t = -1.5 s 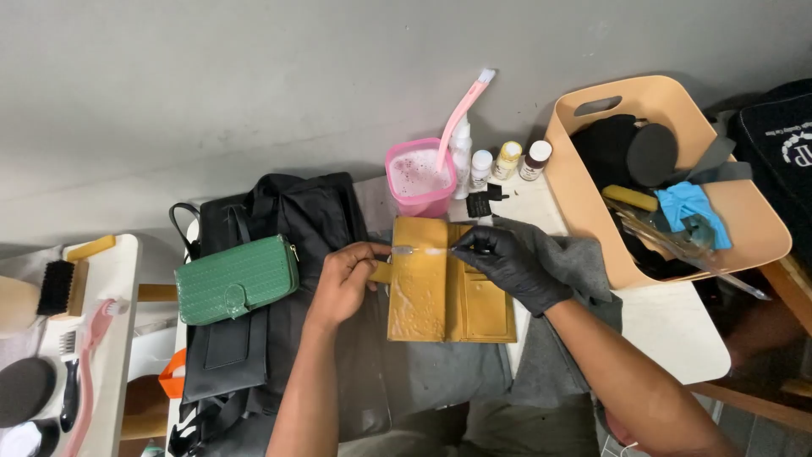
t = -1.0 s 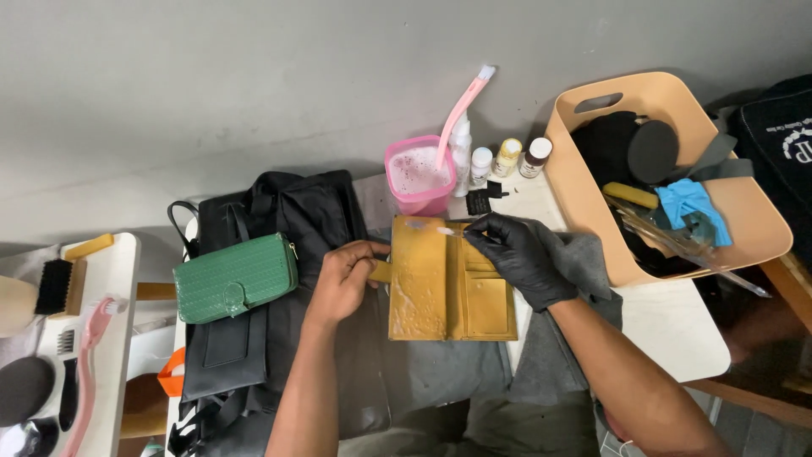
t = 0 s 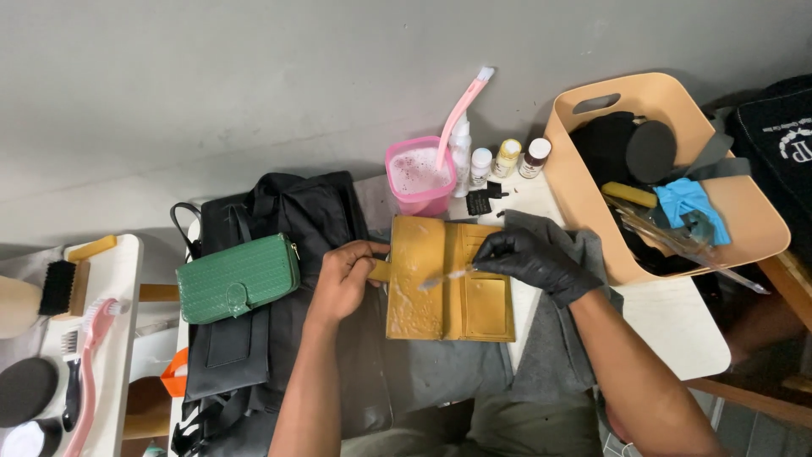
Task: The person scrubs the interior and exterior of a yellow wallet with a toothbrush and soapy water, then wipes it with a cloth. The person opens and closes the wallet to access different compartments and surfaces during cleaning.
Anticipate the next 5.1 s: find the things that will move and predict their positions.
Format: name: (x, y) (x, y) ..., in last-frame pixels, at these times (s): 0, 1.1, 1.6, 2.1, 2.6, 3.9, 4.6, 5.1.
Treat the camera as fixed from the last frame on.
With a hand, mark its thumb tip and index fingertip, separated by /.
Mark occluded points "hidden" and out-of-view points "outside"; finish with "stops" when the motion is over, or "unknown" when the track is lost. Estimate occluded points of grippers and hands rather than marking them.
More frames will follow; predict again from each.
clear toothbrush: (457, 273) (457, 267) (464, 283) (466, 246) (468, 230) (450, 234) (447, 231) (438, 296)
right hand: (472, 263)/(472, 260) (474, 260)/(477, 254) (479, 270)/(480, 262) (486, 243)/(487, 238) (488, 232)/(491, 231) (470, 236)/(471, 235) (466, 234)/(468, 231) (456, 286)/(459, 278)

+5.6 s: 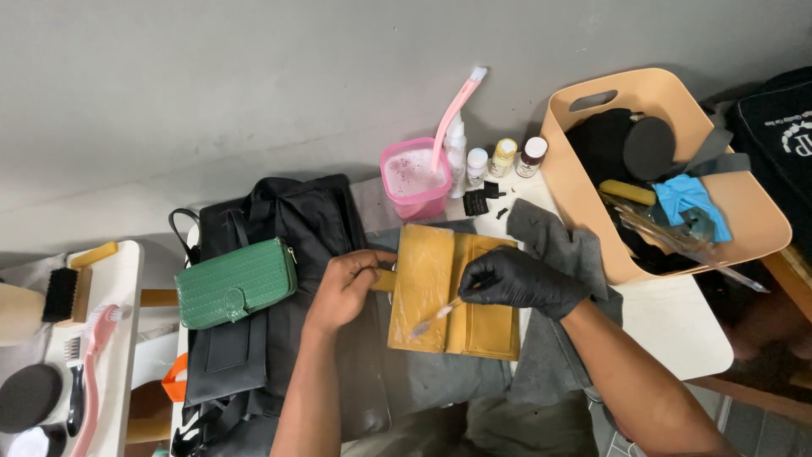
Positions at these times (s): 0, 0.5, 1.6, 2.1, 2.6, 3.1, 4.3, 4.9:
clear toothbrush: (445, 310) (457, 294) hidden hidden hidden hidden hidden hidden
grey cloth: (556, 317) (556, 317) (558, 310) (565, 331) (525, 326) (527, 321) stops
left hand: (378, 264)/(369, 287) (373, 262)/(371, 283) (369, 261)/(379, 275) (368, 261)/(372, 280) (371, 260)/(379, 274) (368, 260)/(387, 259) stops
right hand: (455, 300)/(459, 291) (474, 285)/(473, 279) (522, 236)/(534, 216) (584, 220)/(585, 247) (463, 223)/(472, 208) (419, 284)/(409, 276) (428, 246)/(418, 229) (411, 318)/(393, 311)

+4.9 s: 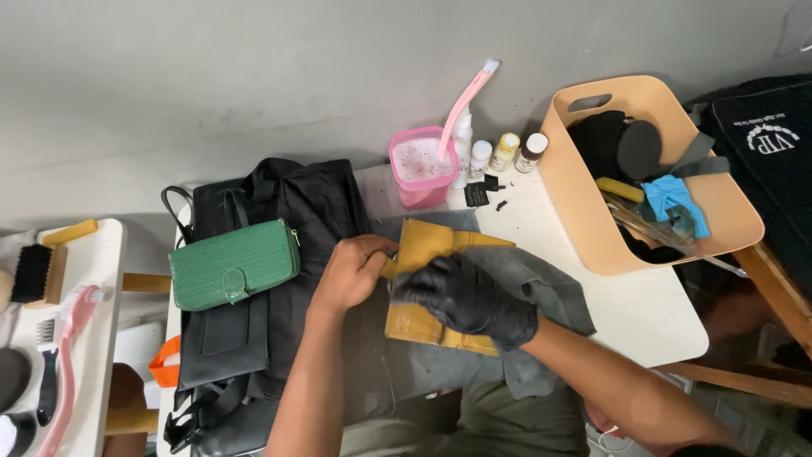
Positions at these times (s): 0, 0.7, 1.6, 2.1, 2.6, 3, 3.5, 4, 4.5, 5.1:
yellow and brown wallet: (447, 286) (447, 286) (455, 271) (455, 272) (456, 281) (454, 285) (456, 286) (452, 286) (445, 288) (430, 289)
grey cloth: (533, 302) (526, 301) (539, 299) (544, 304) (545, 316) (534, 304) (535, 304) (527, 302) (570, 313) (561, 281)
left hand: (381, 249)/(398, 249) (381, 250)/(399, 251) (380, 246)/(398, 248) (381, 248)/(399, 249) (383, 249)/(400, 252) (386, 252)/(400, 254) (388, 252)/(402, 255) (394, 255)/(388, 265) (372, 258)/(367, 272) (390, 254)/(377, 254)
right hand: (417, 303)/(399, 296) (419, 316)/(402, 318) (454, 298)/(457, 301) (473, 277)/(465, 273) (458, 273)/(449, 263) (419, 301)/(407, 290) (422, 299)/(407, 290) (459, 348)/(461, 346) (590, 194)/(577, 167) (440, 322)/(427, 295)

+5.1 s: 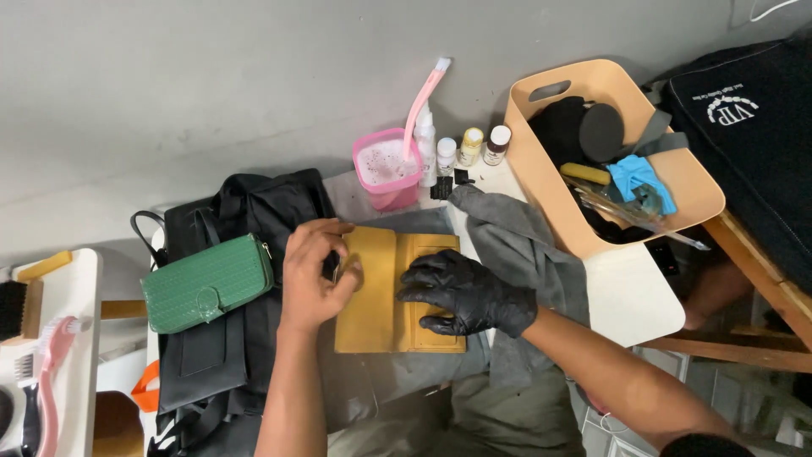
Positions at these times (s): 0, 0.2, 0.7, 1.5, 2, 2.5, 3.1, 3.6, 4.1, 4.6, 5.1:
yellow and brown wallet: (401, 291) (409, 294) (427, 291) (423, 293) (425, 290) (426, 288) (425, 301) (429, 288) stops
left hand: (358, 260)/(344, 261) (405, 282)/(404, 256) (411, 293)/(409, 219) (398, 285)/(405, 229) (403, 289)/(406, 235) (419, 286)/(433, 273) (467, 314)/(454, 298) (464, 310)/(457, 280) (421, 295)/(442, 274) (409, 249)/(419, 237) (365, 248)/(403, 243)
right hand: (415, 323)/(401, 297) (411, 325)/(416, 297) (437, 302)/(452, 298) (440, 296)/(455, 292) (441, 286)/(458, 279) (447, 256)/(443, 210) (449, 256)/(444, 219) (454, 214)/(465, 190) (449, 250)/(449, 207) (447, 265)/(442, 222) (451, 272)/(444, 225)

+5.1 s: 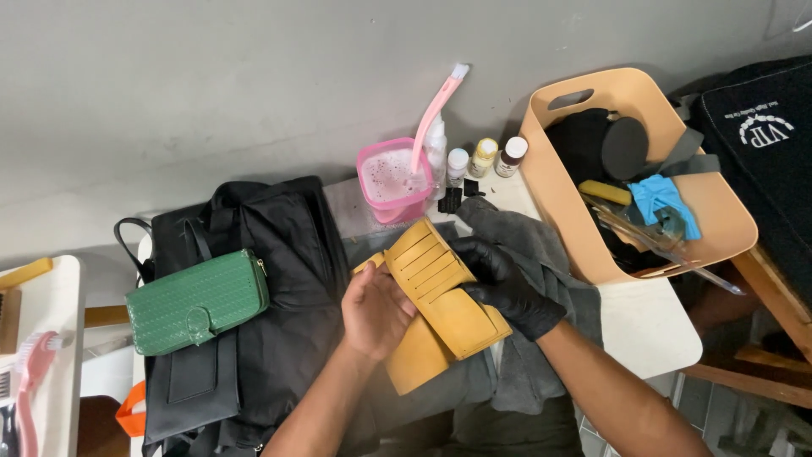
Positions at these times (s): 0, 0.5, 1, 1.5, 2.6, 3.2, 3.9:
left hand: (367, 265)/(408, 259) (366, 281)/(414, 264) (397, 267)/(439, 260) (425, 284)/(439, 277) (424, 281)/(419, 274) (469, 334)/(465, 314) (402, 274)/(414, 267)
right hand: (459, 293)/(452, 241) (462, 289)/(456, 242) (464, 279)/(449, 242) (441, 281)/(443, 269) (446, 281)/(450, 255) (449, 271)/(450, 258) (456, 289)/(454, 223)

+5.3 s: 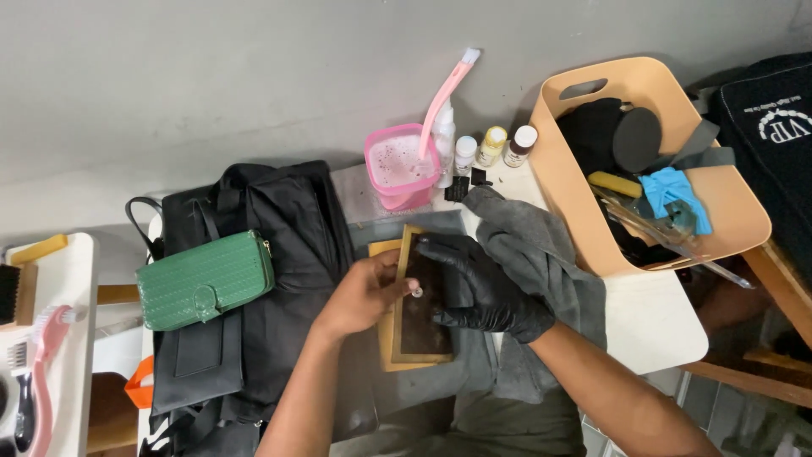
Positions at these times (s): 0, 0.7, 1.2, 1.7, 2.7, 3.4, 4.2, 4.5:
yellow and brown wallet: (420, 298) (422, 298) (420, 299) (415, 302) (415, 299) (430, 320) stops
left hand: (415, 287)/(423, 262) (412, 316)/(411, 274) (395, 309)/(394, 288) (373, 312)/(380, 283) (400, 322)/(408, 276) (413, 292)/(406, 281) (429, 318)/(402, 293) (437, 321)/(405, 292)
right hand: (428, 325)/(419, 249) (422, 322)/(409, 260) (419, 315)/(409, 254) (417, 312)/(409, 266) (420, 328)/(414, 252) (461, 208)/(471, 193) (447, 198)/(443, 203) (454, 191)/(454, 191)

